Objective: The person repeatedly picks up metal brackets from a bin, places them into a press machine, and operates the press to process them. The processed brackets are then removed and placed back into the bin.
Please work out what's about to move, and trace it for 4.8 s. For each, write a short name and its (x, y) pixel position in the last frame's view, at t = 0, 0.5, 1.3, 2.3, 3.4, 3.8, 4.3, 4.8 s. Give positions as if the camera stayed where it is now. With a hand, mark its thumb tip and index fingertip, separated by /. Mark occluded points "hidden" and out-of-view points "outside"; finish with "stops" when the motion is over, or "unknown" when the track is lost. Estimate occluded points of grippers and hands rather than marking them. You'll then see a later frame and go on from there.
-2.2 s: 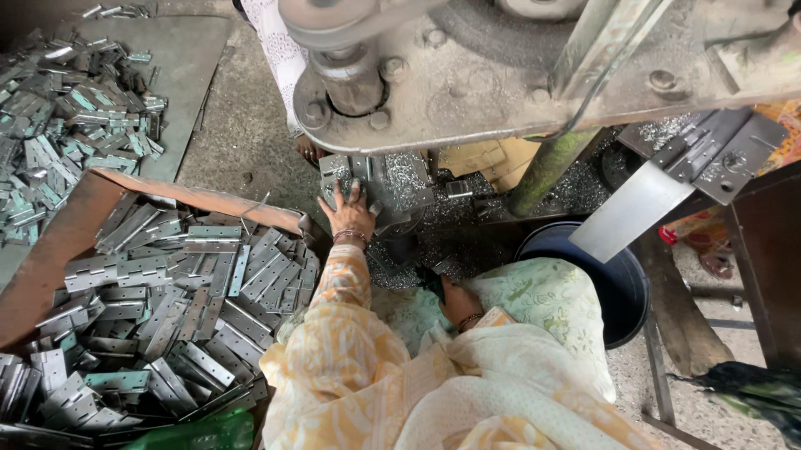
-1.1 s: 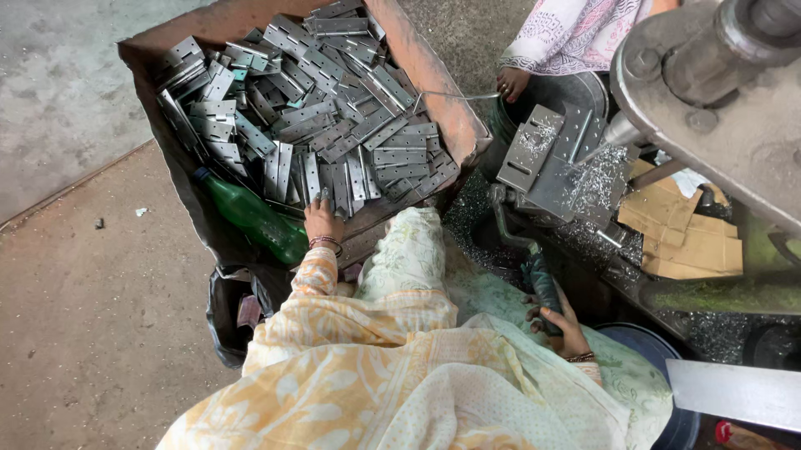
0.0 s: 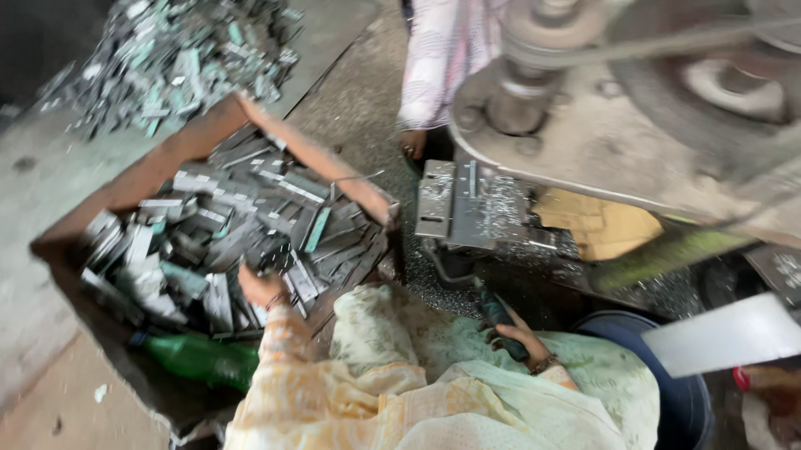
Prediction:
dark press lever handle: (502, 324) (510, 315) (507, 314) (503, 314) (503, 309) (499, 307) (494, 315) (499, 301)
steel hinge bracket: (265, 256) (383, 212) (474, 214) (482, 208) (483, 194) stops
left hand: (266, 266)/(244, 253) (375, 233)/(381, 216) (474, 256)/(471, 237) (482, 239)/(475, 228) (478, 235)/(474, 212) (479, 227)/(473, 207) (478, 214)/(471, 196) (480, 225)/(470, 208)
right hand: (500, 325)/(490, 299) (506, 316)/(497, 293) (500, 334)/(510, 305) (503, 342)/(517, 311) (502, 336)/(512, 320) (501, 333)/(510, 317) (501, 336)/(507, 320) (506, 328)/(510, 312)

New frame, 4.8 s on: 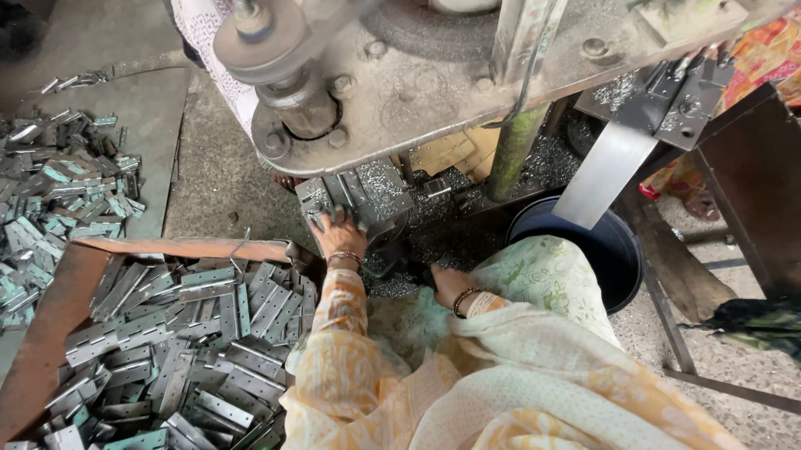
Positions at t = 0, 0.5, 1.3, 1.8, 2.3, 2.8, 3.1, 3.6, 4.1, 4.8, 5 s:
dark press lever handle: (423, 274) (429, 277) (423, 274) (431, 278) (439, 282) (433, 281) (439, 286) (435, 284) (437, 283) (435, 292) (433, 286)
steel hinge bracket: (345, 196) (362, 223) (385, 223) (362, 225) (363, 210) (361, 209) (359, 209) (358, 208) (354, 202) (353, 203) (351, 197)
left hand: (365, 224)/(350, 214) (372, 256)/(365, 239) (352, 236)/(350, 229) (365, 250)/(353, 234) (382, 246)/(368, 225) (378, 251)/(366, 232) (380, 248)/(367, 233) (376, 242)/(363, 229) (375, 233)/(361, 222) stops
right hand: (442, 292)/(438, 275) (443, 294)/(442, 273) (409, 230)/(414, 217) (394, 255)/(386, 236) (454, 303)/(453, 277) (450, 302)/(451, 280) (452, 303)/(455, 284) (450, 304)/(452, 283) stops

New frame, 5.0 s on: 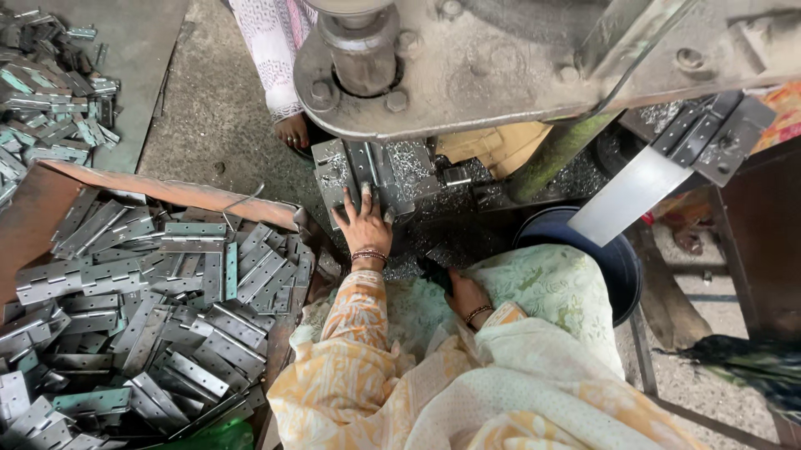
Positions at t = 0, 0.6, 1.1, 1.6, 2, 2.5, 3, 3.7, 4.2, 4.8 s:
dark press lever handle: (436, 274) (438, 282) (454, 278) (453, 278) (454, 276) (455, 280) (457, 277) (455, 275) (438, 272) (440, 276)
steel hinge bracket: (370, 167) (371, 172) (367, 151) (367, 151) (367, 151) (367, 151) (367, 151) (367, 151) (367, 151) hidden
steel hinge bracket: hidden hidden hidden hidden (225, 271) (238, 291) (381, 199) (383, 196) (377, 187) (378, 183)
left hand: (390, 212)/(374, 195) (384, 205)/(367, 187) (309, 236)/(293, 222) (252, 296)/(231, 276) (237, 289)/(230, 273) (241, 297)/(234, 288) (391, 239)/(398, 220) (396, 233)/(389, 209) (387, 227)/(388, 206) (388, 224)/(377, 216)
right hand: (449, 292)/(452, 272) (450, 301)/(453, 278) (453, 293)/(454, 262) (463, 287)/(443, 268) (467, 284)/(444, 268) (461, 286)/(440, 267) (462, 286)/(446, 262) (461, 286)/(445, 266) (454, 295)/(454, 267) (451, 298)/(453, 274)

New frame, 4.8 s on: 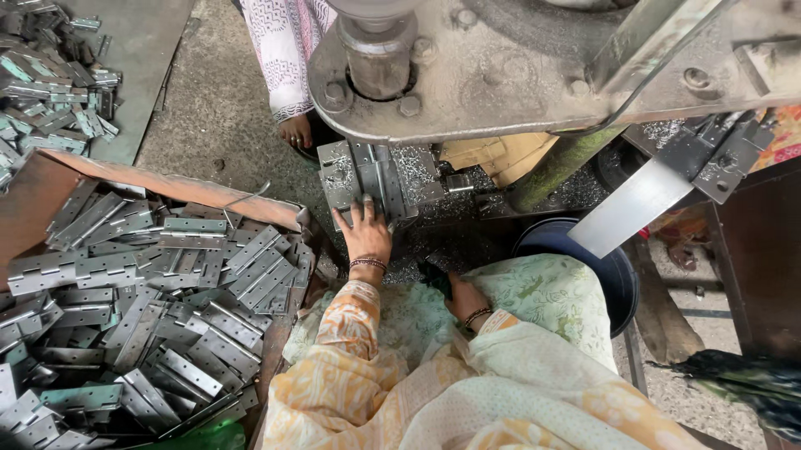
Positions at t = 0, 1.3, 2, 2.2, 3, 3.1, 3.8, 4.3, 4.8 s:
steel hinge bracket: (378, 183) (373, 175) (370, 171) (372, 169) (382, 199) (384, 199) (401, 214) (382, 197) (376, 189)
left hand: (386, 223)/(376, 215) (387, 218)/(374, 194) (383, 198)/(364, 177) (381, 200)/(364, 176) (387, 236)/(383, 225) (386, 237)/(384, 221) (365, 218)/(363, 207) (378, 227)/(368, 204) (387, 232)/(376, 210)
right hand: (446, 298)/(449, 275) (446, 299)/(450, 275) (443, 299)/(447, 272) (447, 299)/(450, 272) (449, 288)/(453, 266) (449, 288)/(453, 267) (423, 227)/(429, 208) (408, 236)/(402, 221) (446, 301)/(447, 266)

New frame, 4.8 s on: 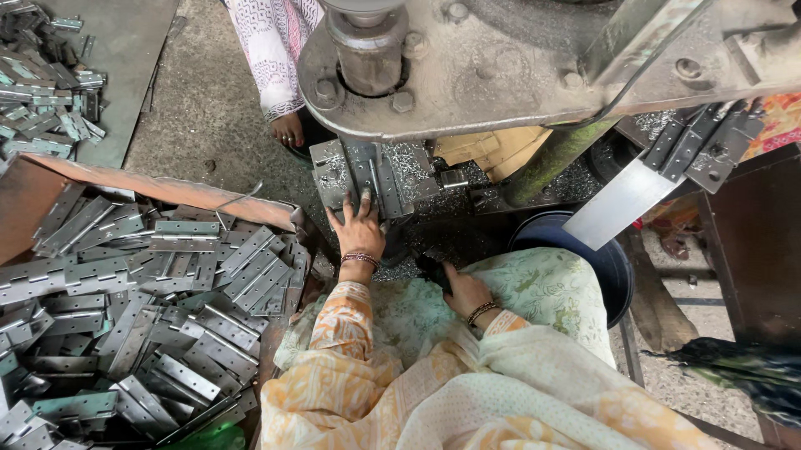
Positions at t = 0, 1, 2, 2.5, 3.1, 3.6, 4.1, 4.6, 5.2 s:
dark press lever handle: (434, 271) (434, 270) (434, 266) (436, 265) (430, 275) (441, 270) (441, 272) (442, 272) (454, 281)
steel hinge bracket: (373, 184) (372, 180) (370, 170) (371, 161) (362, 159) (363, 146) stops
steel hinge bracket: hidden hidden hidden hidden hidden hidden (260, 275) (267, 274) (302, 216)
left hand: (386, 227)/(373, 205) (386, 217)/(372, 199) (391, 220)/(375, 201) (386, 215)/(374, 194) (380, 196)/(360, 177) (314, 231)/(300, 212) (268, 289)/(255, 265) (276, 288)/(266, 271) (321, 235)/(301, 222)
right hand: (446, 295)/(446, 260) (445, 291)/(449, 267) (446, 288)/(449, 262) (447, 291)/(451, 267) (441, 298)/(445, 267) (444, 288)/(446, 257) (454, 280)/(437, 261) stops

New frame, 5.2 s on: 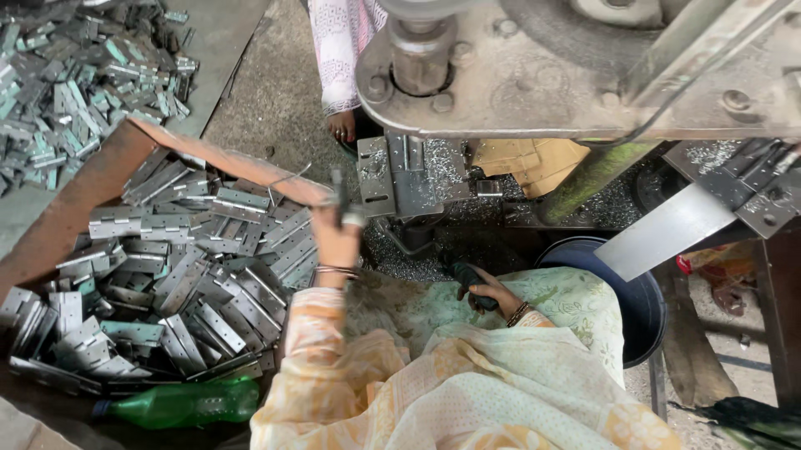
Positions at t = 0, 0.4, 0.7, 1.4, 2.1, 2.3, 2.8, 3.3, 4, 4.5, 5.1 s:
dark press lever handle: (472, 284) (471, 276) (464, 275) (450, 280) (454, 274) (451, 276) (449, 278) (451, 271) (451, 274) (450, 265) (455, 249)
steel hinge bracket: (340, 200) (417, 192) (410, 185) (404, 174) (403, 165) (404, 170) (403, 164) (404, 161) (403, 156) (405, 187) (395, 196)
left hand: (354, 220)/(339, 205) (418, 232)/(421, 209) (411, 219)/(414, 202) (411, 214)/(412, 196) (410, 203)/(407, 193) (410, 214)/(400, 203) (413, 204)/(400, 183) (413, 203)/(402, 184) (409, 187)/(399, 166) (417, 228)/(406, 212) (389, 212)/(387, 202)
right hand: (474, 287)/(461, 264) (475, 286)/(464, 266) (464, 291)/(463, 267) (457, 299)/(464, 274) (461, 300)/(468, 275) (458, 296)/(465, 273) (457, 297)/(466, 273) (457, 293)/(467, 270) (462, 297)/(467, 273) (456, 288)/(465, 266) (447, 256)/(460, 235)

